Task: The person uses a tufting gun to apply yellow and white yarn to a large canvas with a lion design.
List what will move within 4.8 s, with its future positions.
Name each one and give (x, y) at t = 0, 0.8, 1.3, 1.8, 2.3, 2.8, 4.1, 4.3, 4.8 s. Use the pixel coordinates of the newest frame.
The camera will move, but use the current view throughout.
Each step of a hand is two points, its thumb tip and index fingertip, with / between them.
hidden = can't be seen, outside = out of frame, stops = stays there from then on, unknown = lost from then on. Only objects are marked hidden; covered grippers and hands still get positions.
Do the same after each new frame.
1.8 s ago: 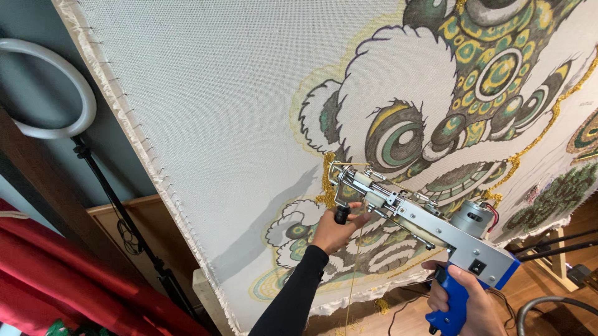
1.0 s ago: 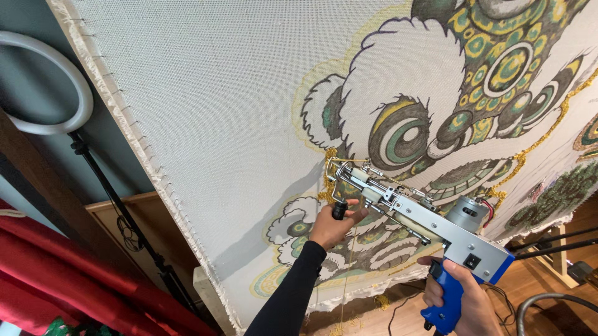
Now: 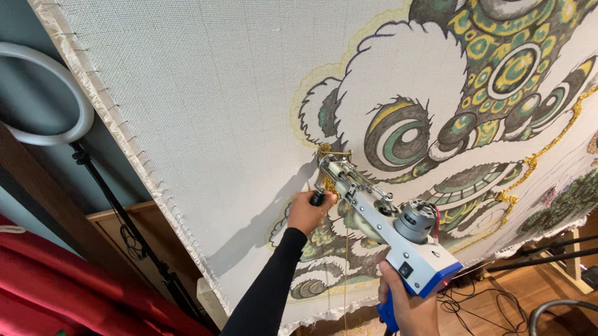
blue and silver tufting gun: (391, 227) (381, 225) (377, 219) (372, 217) (372, 215) (374, 213) (373, 206) stops
left hand: (335, 197)/(329, 200) (325, 191)/(307, 204) (325, 188)/(312, 200) (325, 184)/(311, 198) (326, 182)/(311, 196) (325, 181)/(311, 195) (312, 179)/(299, 188) (314, 178)/(302, 186) (308, 176)/(296, 184)
right hand: (382, 265)/(382, 262) (373, 261)/(374, 266) (372, 261)/(381, 256) (379, 262)/(387, 247) (407, 261)/(412, 226) (413, 257)/(416, 216) (391, 249)/(397, 229) (411, 256)/(411, 212) (407, 256)/(410, 213)

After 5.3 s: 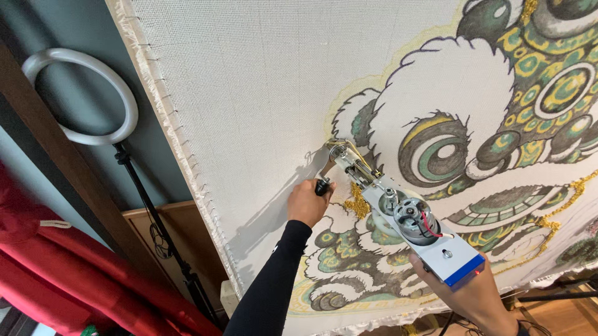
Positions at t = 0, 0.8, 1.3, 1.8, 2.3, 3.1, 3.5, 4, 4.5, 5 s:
blue and silver tufting gun: (405, 216) (397, 214) (406, 210) (400, 209) (403, 203) (416, 196) (422, 193) (429, 185) (427, 185) (432, 179)
left hand: (335, 184)/(321, 193) (335, 181)/(322, 190) (332, 176)/(319, 182) (332, 175)/(319, 181) (328, 170)/(317, 178) (329, 162)/(316, 169) (327, 156)/(313, 163) (327, 149)/(312, 157) (328, 149)/(314, 155) (329, 145)/(314, 149)
right hand: (411, 262)/(419, 250) (416, 266)/(424, 240) (407, 254)/(419, 244) (404, 257)/(416, 245) (406, 253)/(414, 240) (410, 237)/(415, 248) (409, 235)/(409, 238) (414, 228)/(405, 235) (414, 226)/(403, 237) (423, 221)/(408, 234)

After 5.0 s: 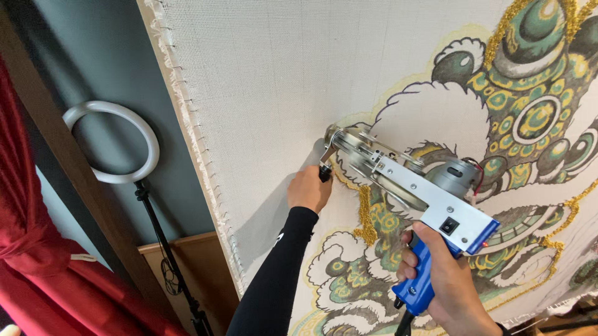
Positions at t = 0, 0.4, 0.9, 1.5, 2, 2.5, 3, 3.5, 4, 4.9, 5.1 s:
blue and silver tufting gun: (422, 194) (428, 192) (431, 193) (436, 186) (445, 180) (449, 180) (450, 182) (451, 187) (450, 188) (463, 184) (468, 182)
left hand: (333, 173)/(320, 178) (331, 172)/(320, 175) (341, 168)/(328, 177) (335, 165)/(325, 166) (340, 163)/(331, 164) (336, 158)/(331, 157) (337, 155)/(332, 155) (340, 155)/(337, 155) (340, 153)/(338, 155) (351, 156)/(348, 154) (356, 154)/(351, 153)
right hand: (417, 227)/(407, 241) (426, 222)/(407, 238) (422, 227)/(414, 239) (439, 213)/(417, 229) (445, 209)/(424, 225) (454, 205)/(429, 220) (458, 205)/(431, 220) (458, 210)/(433, 223) (457, 212)/(430, 224) (460, 212)/(437, 227) (462, 208)/(436, 222)

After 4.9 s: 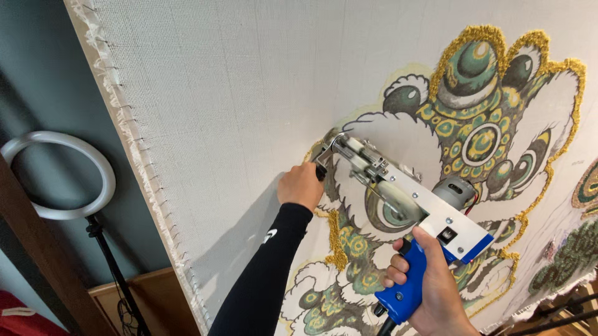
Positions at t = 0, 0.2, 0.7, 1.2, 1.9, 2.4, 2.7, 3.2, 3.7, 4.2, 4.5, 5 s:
blue and silver tufting gun: (420, 203) (425, 200) (423, 193) (430, 184) (437, 177) (438, 171) (443, 167) (446, 169) (445, 175) (452, 168) (455, 163) (463, 149)
left hand: (315, 179)/(312, 177) (320, 176)/(315, 176) (330, 168)/(319, 175) (329, 167)/(320, 166) (336, 157)/(329, 156) (339, 151)/(332, 153) (339, 149)/(334, 150) (337, 146)/(334, 147) (338, 141)/(337, 143) (346, 143)/(340, 143) (350, 142)/(343, 141) (357, 129)/(348, 134)
right hand: (419, 231)/(400, 247) (420, 228)/(399, 242) (415, 224)/(405, 235) (430, 210)/(410, 225) (441, 200)/(417, 213) (442, 193)/(421, 209) (446, 189)/(425, 206) (452, 188)/(430, 203) (457, 192)/(434, 203) (459, 189)/(431, 204) (454, 189)/(434, 205) (455, 180)/(446, 195)

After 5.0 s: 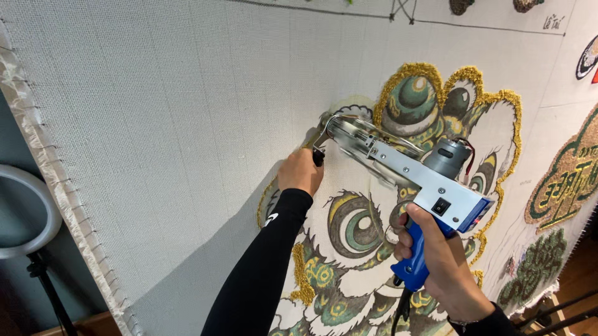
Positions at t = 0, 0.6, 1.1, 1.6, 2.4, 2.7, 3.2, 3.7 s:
blue and silver tufting gun: (418, 175) (426, 164) (429, 163) (436, 165) (491, 213) (462, 244) (394, 291) (410, 306)
left hand: (318, 157)/(310, 163) (322, 151)/(316, 151) (324, 142)/(323, 144) (330, 142)/(328, 144) (405, 214)/(405, 201) (382, 245)/(379, 241) (327, 311)/(333, 319) (346, 333)/outside
right hand: (411, 207)/(404, 222) (429, 189)/(411, 208) (435, 180)/(415, 199) (446, 183)/(419, 196) (521, 262)/(480, 257) (515, 282)/(476, 283) (450, 311)/(436, 316) (477, 319)/(445, 335)

